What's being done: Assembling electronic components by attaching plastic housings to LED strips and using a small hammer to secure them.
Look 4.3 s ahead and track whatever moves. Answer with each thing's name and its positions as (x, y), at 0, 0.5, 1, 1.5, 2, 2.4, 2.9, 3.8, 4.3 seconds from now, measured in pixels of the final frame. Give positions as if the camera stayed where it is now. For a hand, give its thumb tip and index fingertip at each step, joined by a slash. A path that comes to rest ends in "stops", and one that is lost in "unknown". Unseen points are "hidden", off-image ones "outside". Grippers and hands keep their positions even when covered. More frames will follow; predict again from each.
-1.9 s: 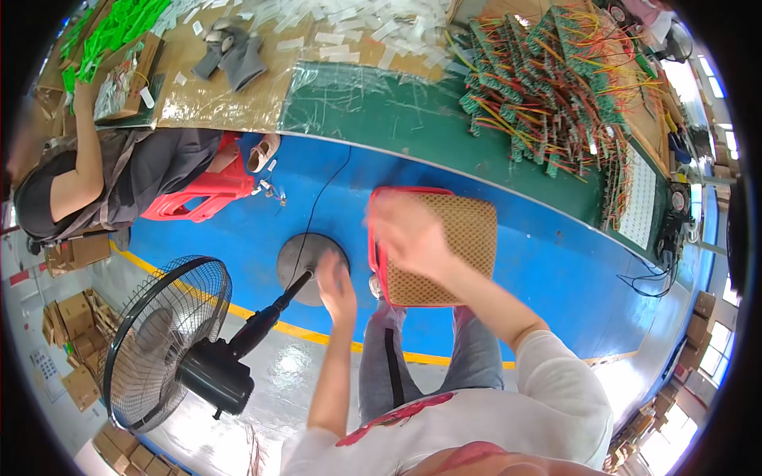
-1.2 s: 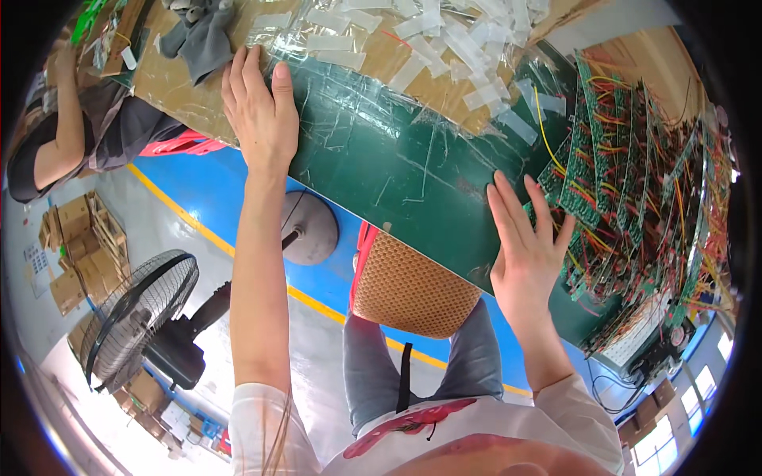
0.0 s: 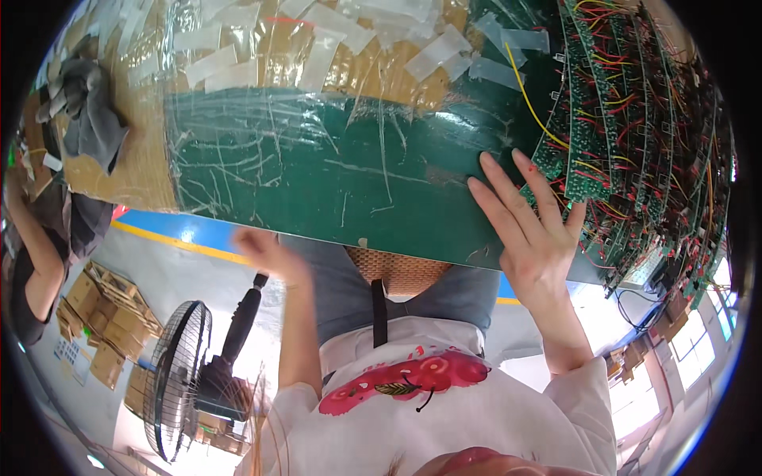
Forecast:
red stool with woven cushion: (401, 269) (392, 273) (378, 269) (383, 267) (408, 214) (387, 227) stops
left hand: (256, 222)/(251, 221) (387, 215)/(383, 200) (388, 224)/(386, 213) (384, 246)/(383, 239) (388, 218)/(380, 209) unknown
right hand: (507, 220)/(482, 182) (522, 227)/(495, 193) (526, 228)/(505, 198) (511, 224)/(503, 194) (426, 184)/(422, 158) (417, 179)/(413, 155) (416, 181)/(409, 158) (404, 177)/(402, 152) (188, 5)/outside

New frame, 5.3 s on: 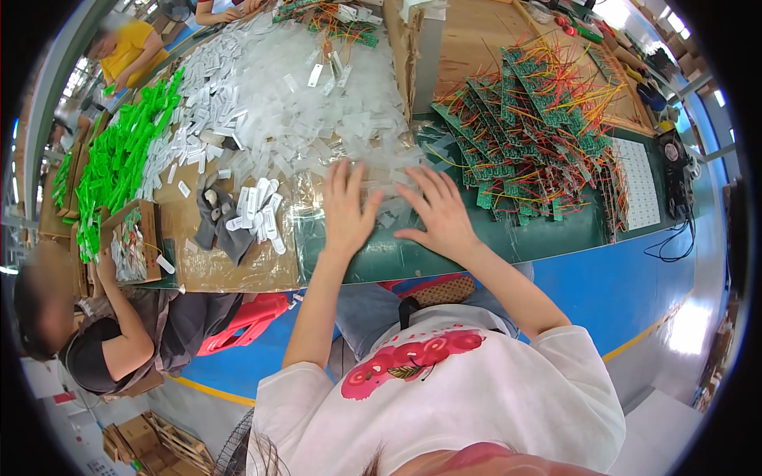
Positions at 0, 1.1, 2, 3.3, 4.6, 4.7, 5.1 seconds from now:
green circuit board strip with wired LEDs: hidden hidden outside (306, 153) (298, 215) (301, 224) (297, 222)
left hand: (382, 196)/(361, 163) (375, 125)/(375, 115) (308, 2)/(297, 2) (312, 160)/(304, 144) (316, 227)/(299, 220) (308, 230)/(294, 225) (263, 204)/(250, 200)
right hand: (398, 232)/(398, 193) (444, 242)/(448, 212) (436, 258)/(441, 233) (383, 174)/(390, 126) (403, 169)/(401, 157) (394, 176)/(390, 162) (377, 216)/(374, 201)

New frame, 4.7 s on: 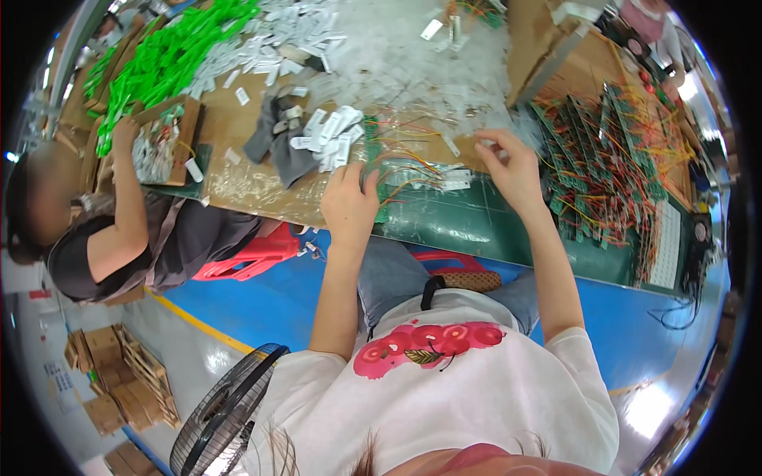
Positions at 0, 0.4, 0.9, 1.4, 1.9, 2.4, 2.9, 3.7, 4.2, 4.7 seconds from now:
white oblong plastic housing: hidden hidden (433, 164) (468, 221) (458, 226) (456, 221) stops
left hand: (372, 175)/(357, 165) (329, 134)/(315, 125) (437, 181)/(432, 164) (467, 234)/(469, 219) (430, 193)/(423, 189) (430, 214)/(428, 208) (437, 222)/(434, 220) (441, 210)/(440, 208) (436, 225)/(443, 210) (434, 225)/(442, 210)
right hand: (479, 150)/(479, 136) (452, 183)/(454, 167) (463, 206)/(468, 169) (474, 238)/(474, 216) (467, 238)/(468, 218) (458, 221)/(462, 216) (458, 222)/(463, 218) (455, 223)/(460, 220) (456, 218)/(461, 217) (454, 216)/(460, 214)

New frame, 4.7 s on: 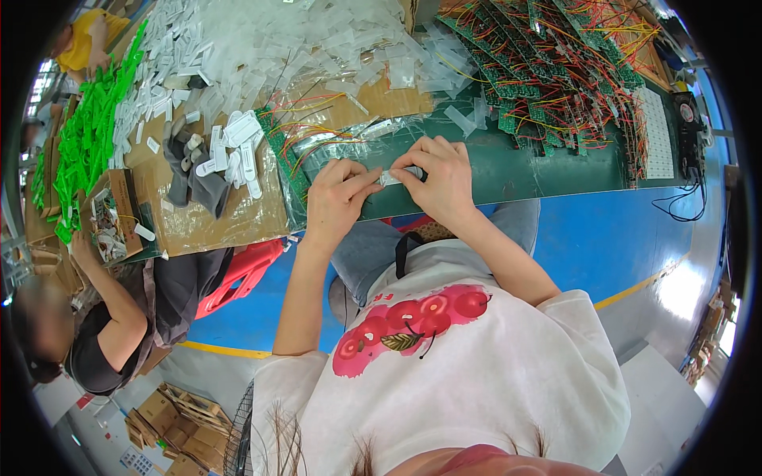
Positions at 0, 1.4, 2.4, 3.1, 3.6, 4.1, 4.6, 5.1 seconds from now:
translucent plastic cover: hidden hidden (471, 125) (397, 176) (394, 175) (393, 175) (406, 171) (401, 172)
right hand: (396, 173)/(401, 169) (400, 171)/(403, 163) (449, 170)/(451, 153) (412, 186)/(405, 173) (411, 181)/(404, 169) (407, 181)/(404, 174) (355, 140)/(355, 116) (242, 106)/(243, 95)

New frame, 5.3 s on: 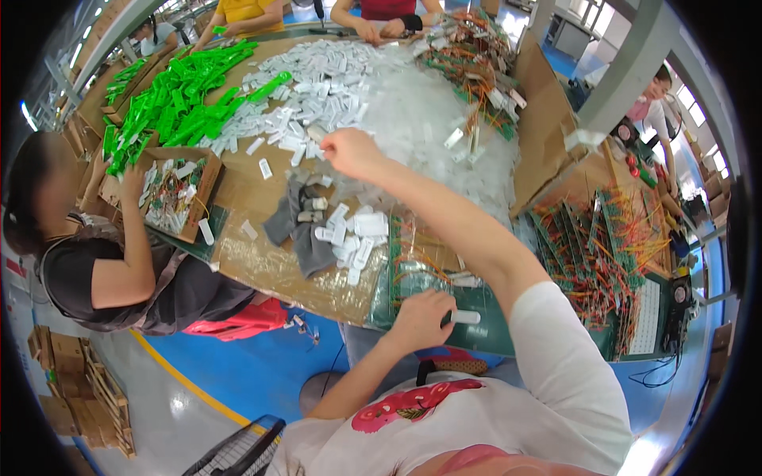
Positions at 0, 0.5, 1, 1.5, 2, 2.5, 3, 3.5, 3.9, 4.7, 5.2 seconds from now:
small hammer with taped handle: (319, 136) (314, 123) (310, 112) (354, 125) (510, 296) (513, 353) (500, 356) (486, 350) (491, 348) (486, 320) (519, 331)
white oblong plastic housing: (466, 317) (459, 318) (461, 319) (439, 314) (444, 313) (457, 315) (455, 314) (460, 315) (458, 315) (460, 324) (460, 327)
translucent plastic cover: (466, 317) (463, 318) (461, 319) (441, 314) (446, 313) (458, 315) (455, 314) (460, 315) (458, 315) (460, 324) (460, 327)
left hand: (450, 321)/(450, 312) (454, 325)/(452, 311) (449, 325)/(447, 313) (425, 322)/(426, 310) (428, 320)/(431, 308) (439, 321)/(440, 310) (442, 321)/(443, 310) (441, 323)/(444, 307) (442, 327)/(447, 299) (441, 327)/(441, 317) (433, 281)/(436, 274)
right hand: (328, 159)/(325, 153) (310, 144)/(311, 138) (319, 116)/(325, 105) (342, 147)/(352, 127) (490, 319)/(499, 277) (504, 353)/(502, 323) (491, 349)/(485, 320) (475, 347)/(469, 316) (480, 349)/(478, 319) (465, 328)/(475, 312) (506, 332)/(516, 314)

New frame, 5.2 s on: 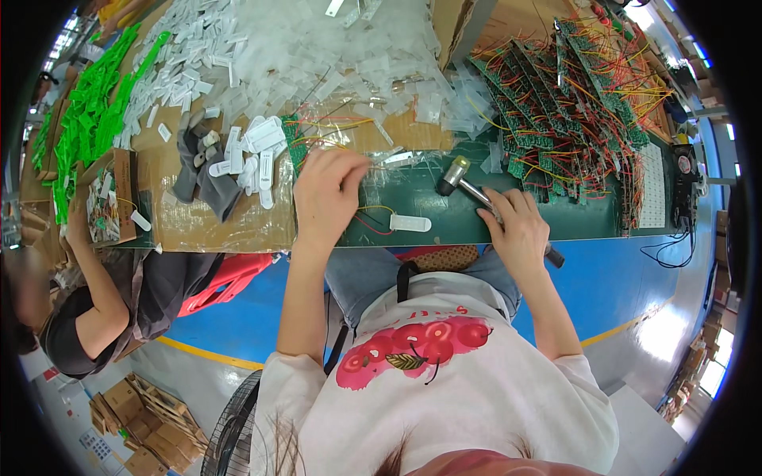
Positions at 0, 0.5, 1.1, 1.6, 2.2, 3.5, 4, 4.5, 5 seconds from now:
white oblong plastic housing: hidden (278, 123) (360, 114) (395, 199) (400, 198) (393, 194) (393, 194) (392, 194) (389, 185)
left hand: (365, 171)/(365, 162) (384, 165)/(380, 156) (361, 159)/(360, 152) (358, 143)/(357, 137) (371, 173)/(370, 167) (387, 203)/(381, 192) (370, 196)/(367, 193) (376, 180)/(372, 177) (368, 194)/(370, 179)
right hand: (481, 214)/(488, 190) (285, 131)/(283, 120) (348, 127)/(338, 98) (398, 206)/(406, 190) (410, 209)/(415, 197) (400, 193)/(407, 189) (400, 191)/(407, 187) (398, 190)/(406, 188) (394, 181)/(402, 180)

